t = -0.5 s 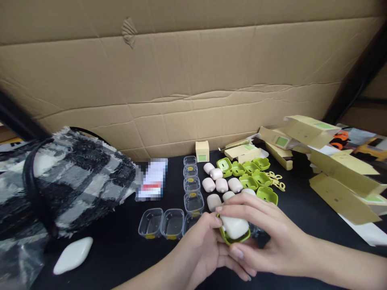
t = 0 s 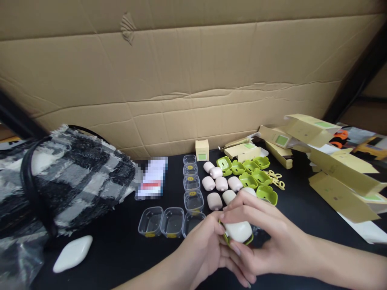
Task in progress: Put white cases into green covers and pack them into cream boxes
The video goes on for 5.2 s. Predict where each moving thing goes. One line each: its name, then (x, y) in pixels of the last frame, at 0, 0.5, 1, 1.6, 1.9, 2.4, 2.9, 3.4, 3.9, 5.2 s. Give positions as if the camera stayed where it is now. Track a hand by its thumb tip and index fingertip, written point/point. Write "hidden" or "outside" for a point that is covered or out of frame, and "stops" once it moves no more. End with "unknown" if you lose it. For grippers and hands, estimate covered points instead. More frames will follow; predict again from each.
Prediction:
white rounded case: (238, 230) (240, 233) (238, 231) (224, 229) (224, 229) (220, 232) (227, 241) (227, 237) (227, 239) (223, 231)
green cover: (237, 238) (239, 241) (238, 239) (220, 216) (224, 228) (222, 234) (227, 244) (229, 243) (230, 244) (223, 229)
left hand: (228, 224)/(244, 232) (229, 218)/(250, 246) (226, 221)/(243, 229) (228, 208)/(228, 215) (224, 202)/(234, 221) (226, 204)/(234, 223) (241, 220)/(234, 235) (247, 230)/(235, 238) (253, 236)/(239, 240) (247, 234)/(234, 217)
right hand: (236, 240)/(224, 229) (239, 240)/(224, 234) (236, 239)/(220, 226) (240, 231)/(230, 223) (237, 228)/(228, 221) (236, 230)/(226, 224) (249, 243)/(240, 238) (252, 242)/(243, 245) (252, 247)/(240, 246) (239, 250)/(222, 218)

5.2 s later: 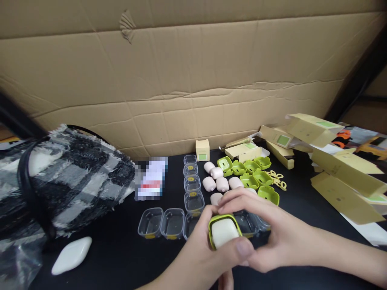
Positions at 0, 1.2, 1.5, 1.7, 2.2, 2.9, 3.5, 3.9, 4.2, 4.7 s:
green cover: (224, 231) (249, 218) (243, 224) (237, 232) (237, 233) (235, 233) (235, 234) (236, 245) stops
clear plastic container: (242, 223) (233, 238) (230, 236) (230, 238) (229, 239) (230, 238) (234, 242) stops
cream box with green label: (239, 141) (239, 141) (239, 141) (239, 141) (239, 141) (239, 141) (239, 141) (237, 140) (232, 136) (207, 162)
left hand: (249, 237)/(236, 219) (235, 262)/(231, 245) (222, 252)/(224, 223) (226, 253)/(224, 221) (224, 251)/(227, 219) (221, 245)/(228, 218) (223, 246)/(234, 212) (224, 244)/(237, 219) (230, 238)/(239, 210) (209, 191)/(190, 167)
right hand: (240, 253)/(223, 220) (246, 235)/(236, 208) (242, 242)/(231, 213) (241, 247)/(226, 225) (236, 257)/(225, 222) (241, 243)/(223, 223) (243, 221)/(230, 205) (233, 139)/(233, 132) (233, 135)/(232, 127) (218, 177)/(214, 166)

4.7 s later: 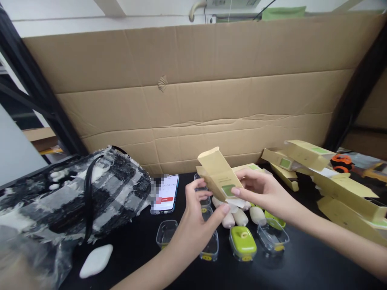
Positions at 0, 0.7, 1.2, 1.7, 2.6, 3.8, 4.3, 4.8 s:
cream box with green label: (220, 177) (232, 196) (228, 210) (223, 198) (228, 204) stops
left hand: (222, 202)/(205, 182) (232, 213)/(210, 180) (248, 229)/(228, 194) (227, 201)/(210, 181) (234, 210)/(226, 198) (238, 216)/(214, 190) (241, 221)/(219, 193) (241, 221)/(220, 193)
right hand: (229, 190)/(225, 182) (234, 239)/(221, 189) (241, 266)/(222, 189) (252, 247)/(244, 182) (241, 249)/(236, 259) (257, 236)/(247, 244) (259, 239)/(250, 247) (262, 245)/(250, 248)

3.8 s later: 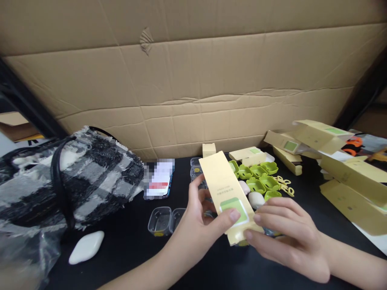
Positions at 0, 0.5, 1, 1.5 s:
left hand: (237, 207)/(210, 176) (241, 214)/(216, 180) (241, 213)/(216, 180) (246, 219)/(217, 181)
right hand: (258, 229)/(246, 237) (260, 232)/(250, 240) (264, 240)/(249, 241) (263, 244)/(250, 248)

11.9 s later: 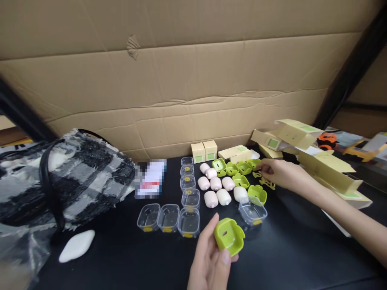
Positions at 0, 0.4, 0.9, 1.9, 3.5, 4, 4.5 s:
green cover: (229, 237) (227, 233) (231, 235) (233, 237) (252, 253) (237, 252) (219, 245)
pale yellow loop stem: (258, 174) (246, 222) (233, 235) (235, 237) (246, 249) (233, 246) (216, 239)
left hand: (221, 243)/(217, 216) (228, 245)/(219, 221) (235, 251)/(224, 224) (241, 252)/(229, 222) (228, 254)/(233, 269) (236, 255)/(228, 222) (223, 252)/(215, 218)
right hand: (260, 170)/(258, 169) (252, 224)/(245, 223) (268, 255)/(233, 246) (264, 260)/(235, 245) (251, 278)/(235, 234) (243, 270)/(226, 237) (219, 202)/(217, 196)

